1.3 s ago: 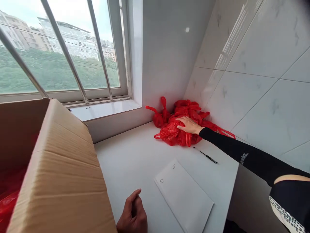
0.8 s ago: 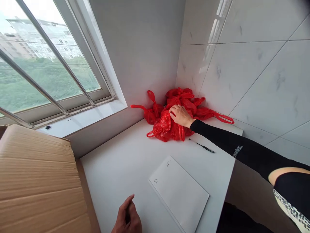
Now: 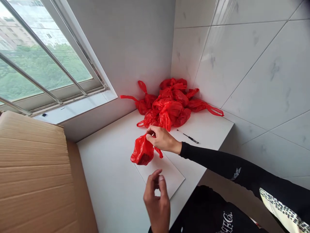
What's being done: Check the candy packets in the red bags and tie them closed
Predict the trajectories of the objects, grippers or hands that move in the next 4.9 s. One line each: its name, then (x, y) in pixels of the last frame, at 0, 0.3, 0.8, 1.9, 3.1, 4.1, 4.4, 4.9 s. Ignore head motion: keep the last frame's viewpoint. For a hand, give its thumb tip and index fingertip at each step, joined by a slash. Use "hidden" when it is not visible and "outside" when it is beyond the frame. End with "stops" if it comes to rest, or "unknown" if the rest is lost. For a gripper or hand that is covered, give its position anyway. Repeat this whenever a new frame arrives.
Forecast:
red plastic bag of candy packets: (143, 150) (138, 158) (141, 154) (151, 174) (155, 177) (154, 182) stops
left hand: (160, 177)/(159, 172) (173, 169)/(173, 172) (164, 177)/(158, 169) (151, 178)/(148, 171) (153, 180)/(152, 171) (152, 187)/(153, 181) (157, 185)/(156, 179) (157, 185)/(158, 180)
right hand: (147, 135)/(146, 137) (139, 150)/(138, 150) (141, 159)/(137, 157) (157, 168)/(146, 166) (156, 172)/(150, 169) (160, 181)/(159, 182) (161, 184)/(160, 182) (163, 184)/(163, 182)

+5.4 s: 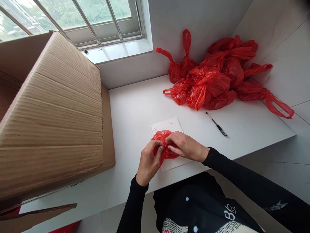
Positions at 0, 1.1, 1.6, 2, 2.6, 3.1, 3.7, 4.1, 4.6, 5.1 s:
left hand: (162, 147)/(165, 148) (167, 145)/(168, 147) (165, 147)/(168, 149) (164, 147)/(166, 149) (165, 146)/(167, 147) (164, 145)/(163, 148) (163, 148)/(164, 133) (155, 145)/(157, 143) (161, 143)/(160, 140) (134, 145)/(130, 142)
right hand: (169, 146)/(169, 147) (174, 143)/(174, 144) (174, 143)/(175, 144) (173, 143)/(170, 144) (174, 139)/(172, 140) (174, 137)/(172, 138) (171, 145)/(170, 133) (180, 139)/(176, 134) (179, 139)/(178, 137) (206, 137)/(206, 128)

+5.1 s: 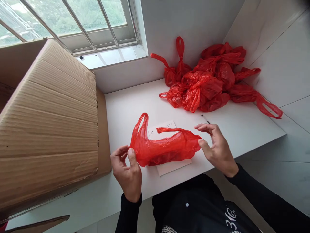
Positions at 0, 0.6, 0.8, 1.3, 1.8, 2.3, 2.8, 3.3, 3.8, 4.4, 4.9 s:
red plastic bag of candy packets: (164, 148) (162, 157) (165, 160) (167, 156) (160, 158) (161, 159) (160, 158) (161, 159) (166, 155) (170, 153) (169, 152)
left hand: (131, 150)/(126, 148) (164, 165)/(163, 163) (161, 167)/(162, 167) (157, 169)/(159, 167) (149, 157)/(147, 154) (152, 155)/(148, 148) (150, 151)/(148, 148) (154, 157)/(153, 155) (166, 157)/(167, 147) (177, 159)/(177, 154) (175, 159)/(176, 154)
right hand: (201, 140)/(201, 131) (175, 152)/(175, 155) (172, 159)/(171, 156) (180, 129)/(178, 129) (173, 148)/(173, 150) (166, 152)/(161, 152) (165, 155)/(164, 156) (170, 153)/(169, 151) (179, 151)/(177, 152) (192, 150)/(192, 150) (187, 142)/(189, 144)

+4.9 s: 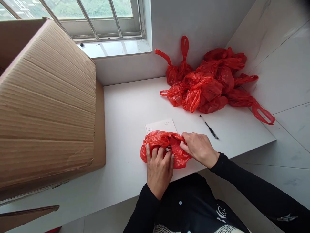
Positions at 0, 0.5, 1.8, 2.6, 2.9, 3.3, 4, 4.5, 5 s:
red plastic bag of candy packets: (166, 149) (168, 151) (171, 150) (169, 153) (169, 153) (168, 148) (168, 142) (166, 143) (165, 143)
left hand: (171, 157)/(173, 152) (152, 140)/(153, 139) (195, 158)/(197, 164) (159, 144)/(167, 136) (159, 144)/(162, 139) (147, 153)/(146, 157) (148, 146)/(155, 137) (160, 148)/(151, 130) (164, 144)/(165, 130)
right hand: (184, 141)/(186, 142) (187, 142)/(189, 127) (184, 167)/(177, 154) (173, 130)/(162, 134) (171, 135)/(167, 137) (187, 128)/(184, 129) (182, 121)/(177, 114) (177, 124)/(173, 121) (171, 138)/(166, 126)

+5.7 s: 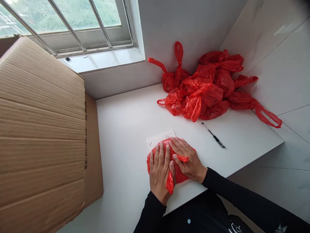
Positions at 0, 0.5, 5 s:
red plastic bag of candy packets: (169, 161) (172, 162) outside
right hand: (175, 156)/(169, 142) (174, 157)/(168, 144) outside

